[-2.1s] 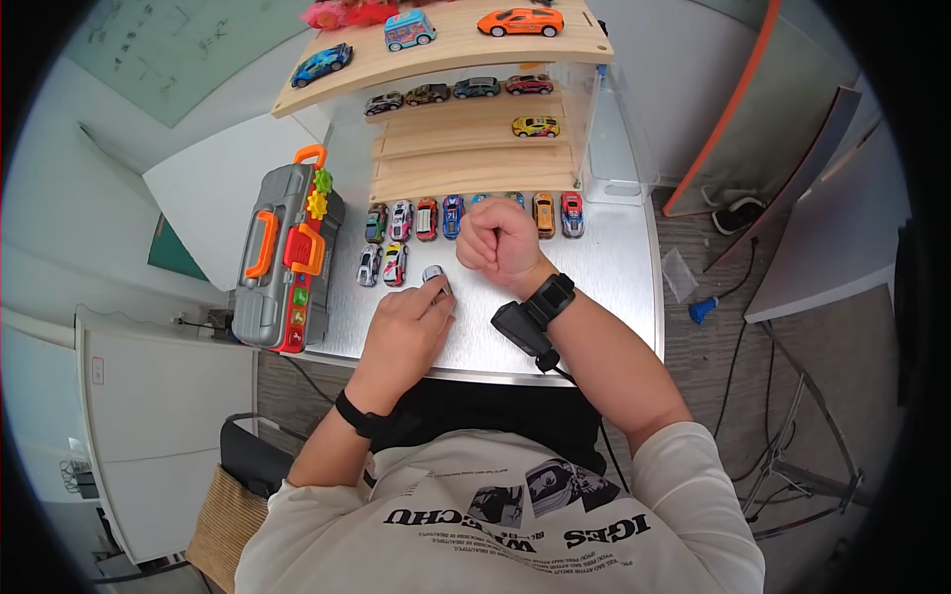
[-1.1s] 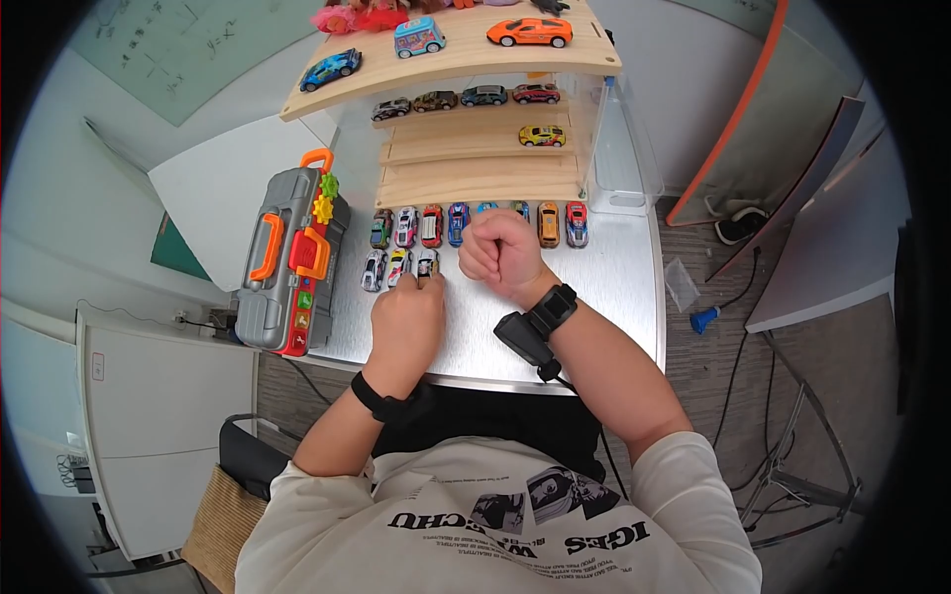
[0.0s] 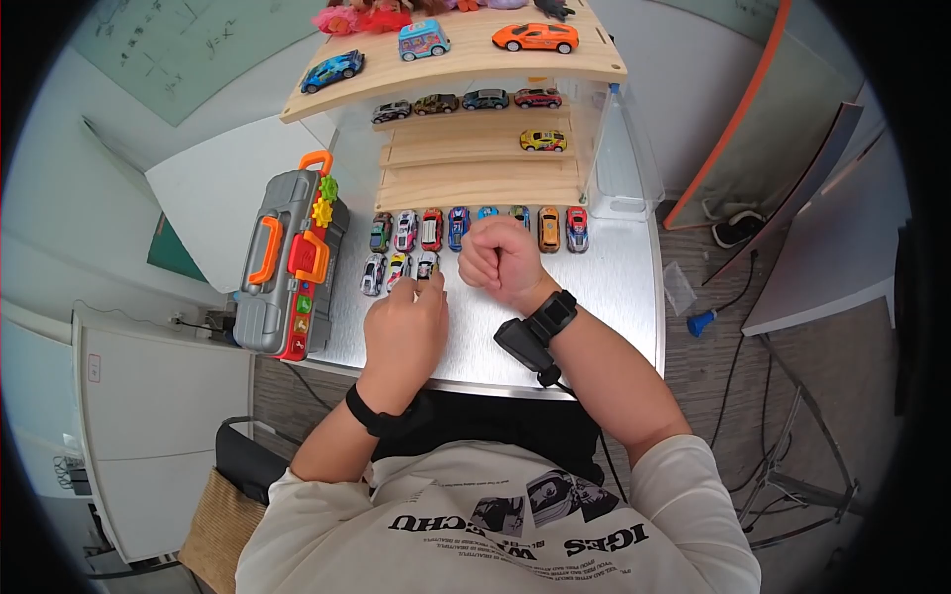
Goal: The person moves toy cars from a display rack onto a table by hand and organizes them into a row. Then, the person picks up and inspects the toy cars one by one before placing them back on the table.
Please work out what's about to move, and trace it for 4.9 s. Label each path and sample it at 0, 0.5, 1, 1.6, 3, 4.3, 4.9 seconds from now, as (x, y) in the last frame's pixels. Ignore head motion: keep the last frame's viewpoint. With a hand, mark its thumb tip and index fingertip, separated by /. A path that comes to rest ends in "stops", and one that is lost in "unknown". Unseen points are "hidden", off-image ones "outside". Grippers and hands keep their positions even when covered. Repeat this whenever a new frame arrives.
yellow toy race car: (542, 140) (542, 140) (524, 135) (448, 295) (448, 275) stops
red toy car: (536, 98) (536, 98) (536, 98) (536, 98) (536, 98) (491, 276) (481, 279)
left hand: (438, 300)/(439, 283) (454, 337)/(448, 338) (447, 343)/(442, 343) (415, 325)/(411, 324) (425, 320)/(417, 284) stops
right hand: (475, 232)/(504, 262) (492, 190)/(487, 187) (535, 144)/(539, 143) (448, 314)/(451, 291) (449, 299)/(448, 267) (483, 286)/(512, 280) (476, 296)/(501, 294)

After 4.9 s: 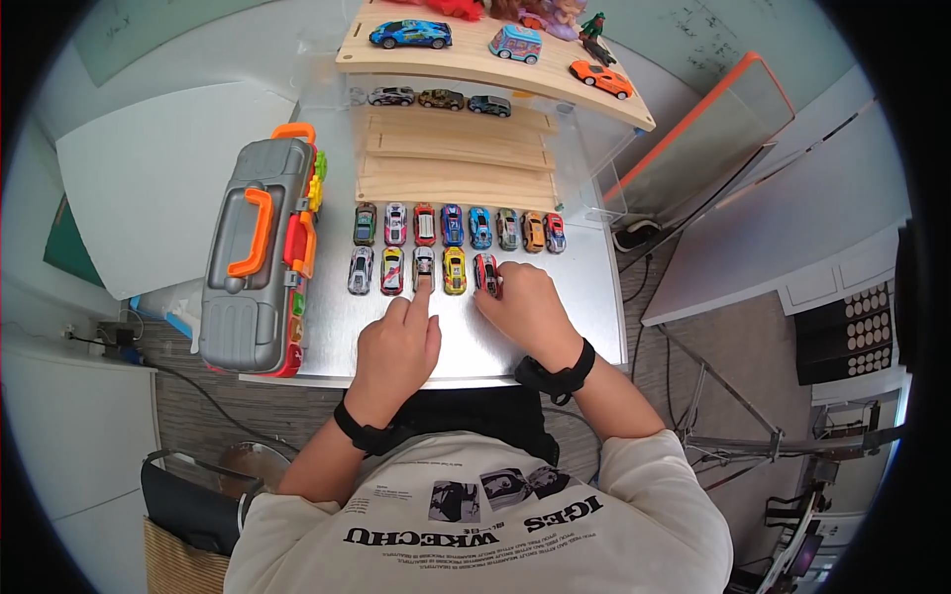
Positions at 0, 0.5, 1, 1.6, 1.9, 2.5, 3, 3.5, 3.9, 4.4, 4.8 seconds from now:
teal toy car: (489, 105) (489, 105) (489, 105) (525, 250) (519, 285) (512, 271) stops
olive camouflage toy car: (441, 99) (441, 99) (441, 99) (441, 99) (441, 99) (441, 99) (441, 99) (447, 105) (551, 273) (539, 276) (537, 269)
right hand: (483, 292)/(504, 289) (481, 286)/(501, 283) (502, 136)/(510, 116) (525, 260)/(546, 255) (514, 299)/(537, 300) (509, 279)/(530, 285) (504, 214)/(524, 202) (451, 117)/(467, 109) (550, 276)/(570, 286) (536, 284)/(555, 291) (536, 275)/(554, 280)

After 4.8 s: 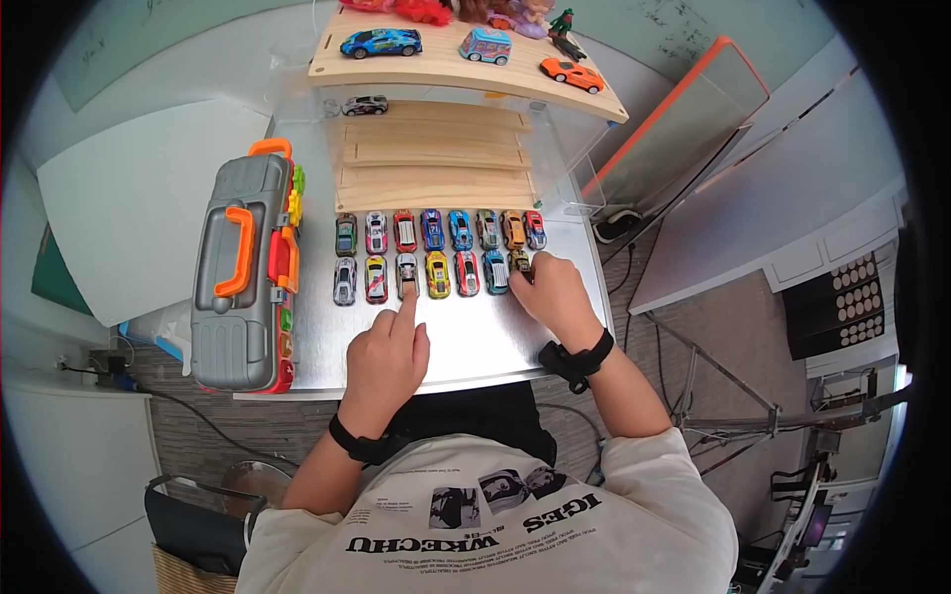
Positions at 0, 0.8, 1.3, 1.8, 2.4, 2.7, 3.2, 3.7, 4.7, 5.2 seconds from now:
silver and black toy car: (366, 105) (370, 107) (557, 287) (545, 271) stops
left hand: (420, 331)/(411, 289) (416, 332)/(409, 291) (420, 332)/(415, 290) (420, 327)/(417, 286) (446, 241)/(442, 210) (451, 199)/(447, 183) (469, 223)/(474, 198) (471, 224)/(471, 198) (464, 221)/(473, 202) (461, 233)/(474, 201)
right hand: (519, 274)/(537, 277) (372, 119)/(383, 101) (556, 292)/(572, 294) (546, 276)/(561, 282) (513, 218)/(529, 217) (499, 189)/(506, 195) (493, 201)/(491, 199) (489, 203)/(488, 206) (503, 209)/(492, 202) (505, 213)/(500, 205)

